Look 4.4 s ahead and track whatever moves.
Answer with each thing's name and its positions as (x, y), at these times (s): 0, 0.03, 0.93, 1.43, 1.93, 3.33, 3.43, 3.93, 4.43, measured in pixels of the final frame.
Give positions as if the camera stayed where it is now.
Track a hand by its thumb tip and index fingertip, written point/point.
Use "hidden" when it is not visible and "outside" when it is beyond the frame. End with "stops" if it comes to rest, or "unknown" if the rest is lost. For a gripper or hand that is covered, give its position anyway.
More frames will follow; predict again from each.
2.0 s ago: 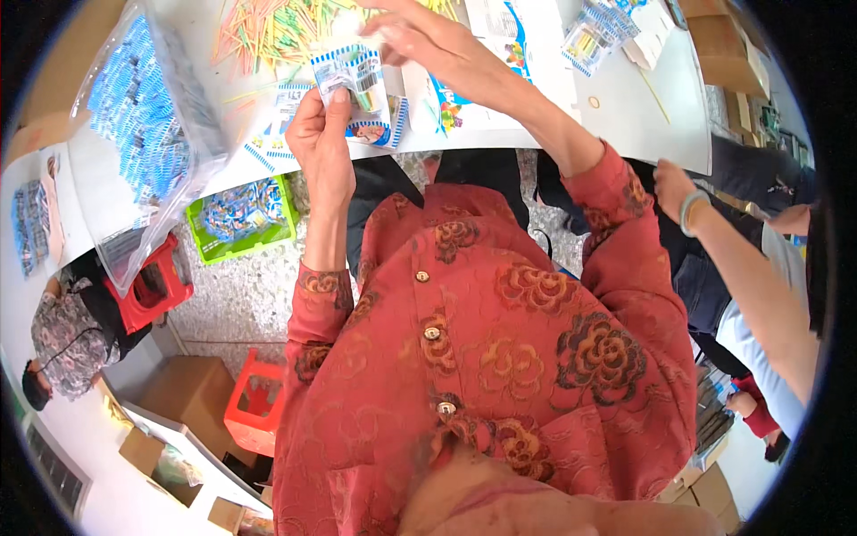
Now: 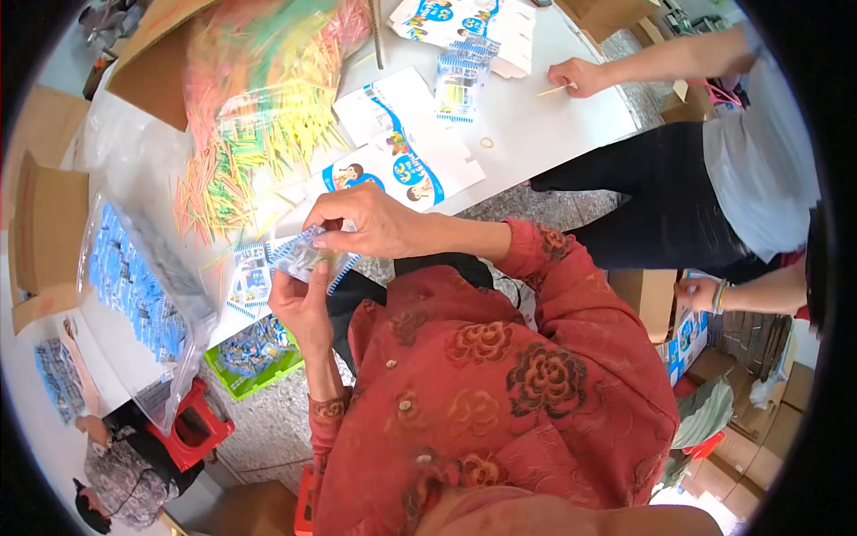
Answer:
small blue-striped candy packet: (303, 253) (304, 255) (427, 126) (449, 102) (447, 108) hidden hidden hidden hidden
stack of blue-striped candy packets: (462, 80) (462, 80) (462, 80) (463, 66) (453, 77) (460, 113) (465, 104) (401, 106) (187, 278)
left hand: (310, 263)/(302, 250) (316, 263)/(305, 251) (422, 136)/(417, 130) (444, 101)/(440, 93) (447, 105)/(423, 70) (465, 135)/(444, 94) (470, 131)/(446, 90) (425, 138)/(405, 106) (231, 272)/(198, 263)
right hand: (321, 254)/(310, 231) (322, 255)/(312, 232) (434, 131)/(434, 119) (488, 52)/(498, 36) (468, 48)/(466, 42) (457, 130)/(456, 95) (458, 126)/(457, 94) (436, 161)/(442, 95) (414, 222)/(388, 192)

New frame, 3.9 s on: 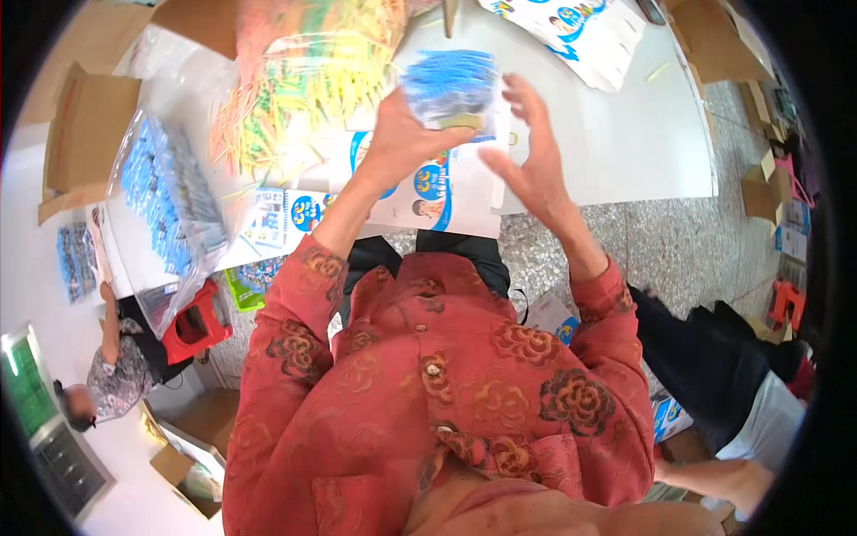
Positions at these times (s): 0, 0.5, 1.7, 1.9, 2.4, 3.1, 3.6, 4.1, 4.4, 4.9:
stack of blue-striped candy packets: (450, 88) (195, 218) (154, 199) (156, 199) (154, 204) (164, 184) hidden hidden hidden hidden
small blue-striped candy packet: (269, 217) (269, 217) (269, 217) (269, 217) (269, 217) (269, 217) (269, 217) (269, 217) (266, 207) (276, 199)
left hand: (467, 131)/(456, 89) (238, 220)/(210, 204) (169, 207)/(162, 202) (168, 205)/(160, 205) (143, 214)/(158, 204) (139, 206)/(153, 185) (129, 206)/(146, 197) (115, 209)/(110, 196) (280, 221)/(259, 200) (278, 196)/(257, 192)
right hand: (475, 158)/(502, 88) (442, 208)/(423, 170) (451, 190)/(436, 165) (450, 190)/(437, 165) unknown

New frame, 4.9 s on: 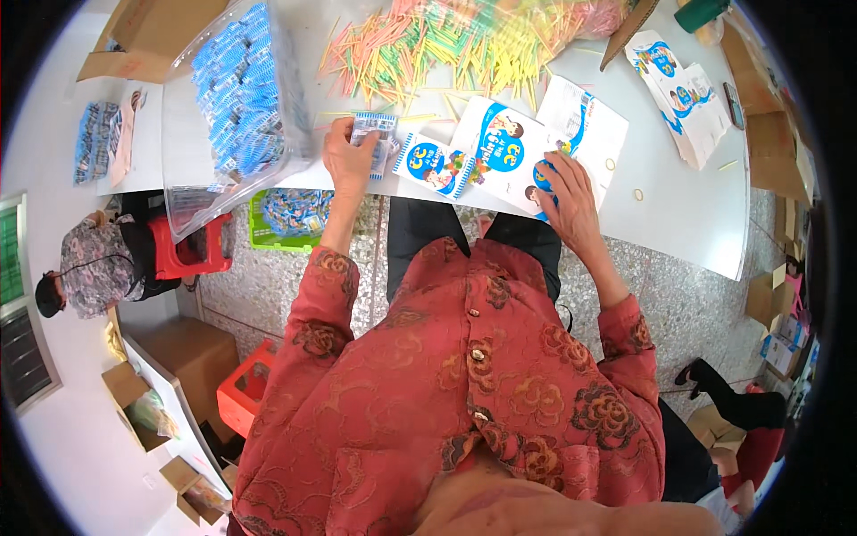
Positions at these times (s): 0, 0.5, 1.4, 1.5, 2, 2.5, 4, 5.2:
small blue-striped candy packet: (372, 141) (388, 156) (444, 132) (453, 138) (441, 151) (442, 146) (468, 167) (461, 194)
left hand: (377, 138)/(356, 125) (384, 148)/(370, 164) (362, 140)/(362, 152) (348, 134)/(344, 141) (399, 146)/(403, 134) (429, 166)/(427, 171) (463, 189)/(449, 192) (456, 192)/(448, 188)
right hand: (543, 193)/(543, 169) (524, 175)/(524, 141) (474, 122)/(473, 119) (480, 124)/(479, 122) (462, 138)/(462, 141) (458, 160)/(472, 157) (510, 153)/(503, 128) (468, 189)/(463, 180)

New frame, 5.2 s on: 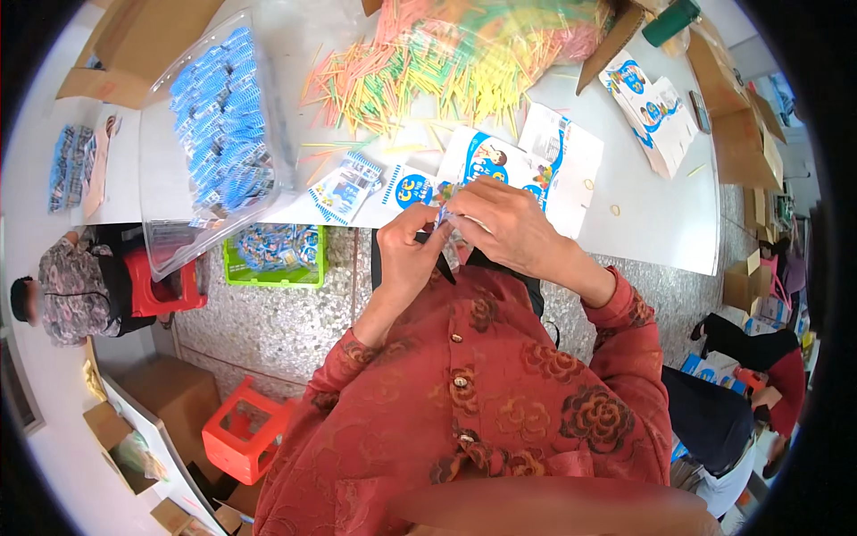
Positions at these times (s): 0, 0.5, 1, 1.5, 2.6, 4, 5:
small blue-striped candy packet: (450, 225) (387, 203) (385, 206) (385, 211) (388, 192) (415, 165) (422, 153)
bunch of pink candy sticks: hidden hidden hidden hidden (436, 125) (425, 115) (416, 132)
left hand: (445, 224)/(438, 221) (392, 219)/(387, 222) (387, 224)/(382, 230) (388, 226)/(382, 232) (390, 206)/(386, 207) (412, 176)/(403, 175) (422, 171)/(415, 171)
right hand: (461, 221)/(456, 212) (407, 88)/(391, 77) (380, 67)/(351, 67) (376, 73)/(362, 71) (435, 117)/(443, 118) (417, 136)/(413, 130) (398, 105)/(391, 118)

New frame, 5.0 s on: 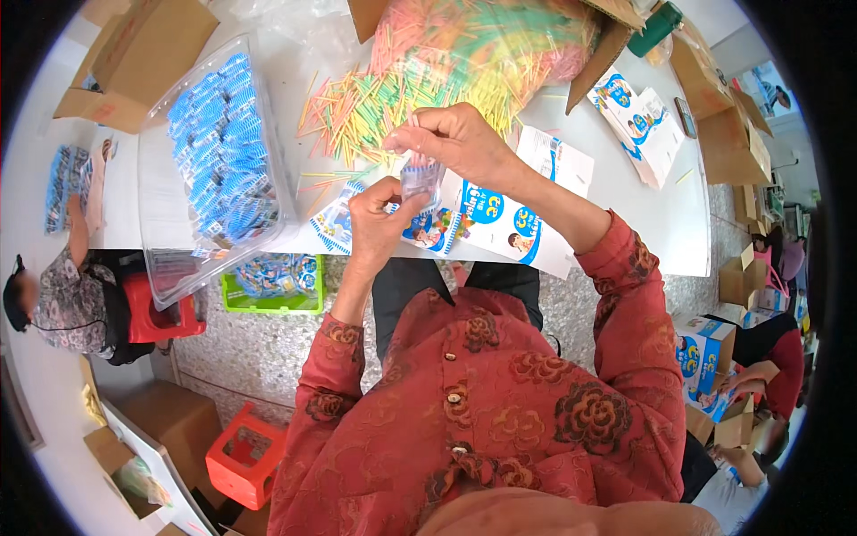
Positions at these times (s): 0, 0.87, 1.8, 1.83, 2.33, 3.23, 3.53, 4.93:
small blue-striped candy packet: (420, 180) (359, 187) (358, 190) (358, 189) (363, 189) (380, 189) (382, 192) (428, 198)
bunch of pink candy sticks: (416, 161) (358, 190) (357, 195) (357, 194) (362, 194) (379, 194) (381, 197) hidden
left hand: (421, 197)/(414, 198) (367, 202)/(362, 185) (368, 206)/(364, 190) (368, 206)/(364, 190) (371, 206)/(368, 187) (387, 205)/(383, 190) (389, 207)/(385, 202) (426, 204)/(422, 201)
right hand: (399, 135)/(391, 147) (436, 152)/(414, 140) (404, 165)/(386, 162) (407, 163)/(391, 159) (432, 179)/(422, 160) (416, 171)/(415, 169) (430, 160)/(426, 156) (438, 175)/(430, 166)

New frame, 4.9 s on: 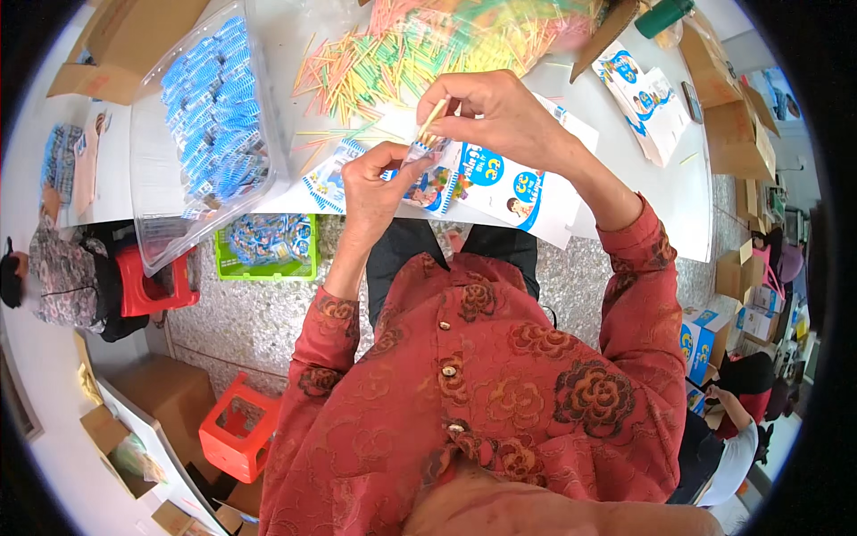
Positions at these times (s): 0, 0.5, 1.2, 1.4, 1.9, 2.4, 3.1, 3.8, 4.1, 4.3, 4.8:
small blue-striped candy packet: (424, 155) (425, 152) (425, 133) (426, 133) (418, 131) (423, 120) (438, 134) (446, 141) (435, 137) (446, 140) (448, 144)
left hand: (423, 162)/(418, 159) (425, 159)/(423, 149) (393, 132)/(410, 130) (391, 130)/(409, 129) (384, 131)/(400, 128) (393, 136)/(401, 124) (416, 144)/(418, 137) (420, 150)/(423, 146) (413, 151)/(417, 144) (420, 152)/(424, 146) (428, 152)/(432, 150)
right hand: (436, 129)/(427, 119) (422, 110)/(396, 84) (452, 80)/(420, 72) (468, 73)/(434, 60) (463, 80)/(431, 66) (456, 112)/(458, 109) (468, 105)/(457, 96) (468, 103)/(457, 89) (474, 107)/(466, 95) (481, 106)/(475, 102) (470, 119)/(460, 109)

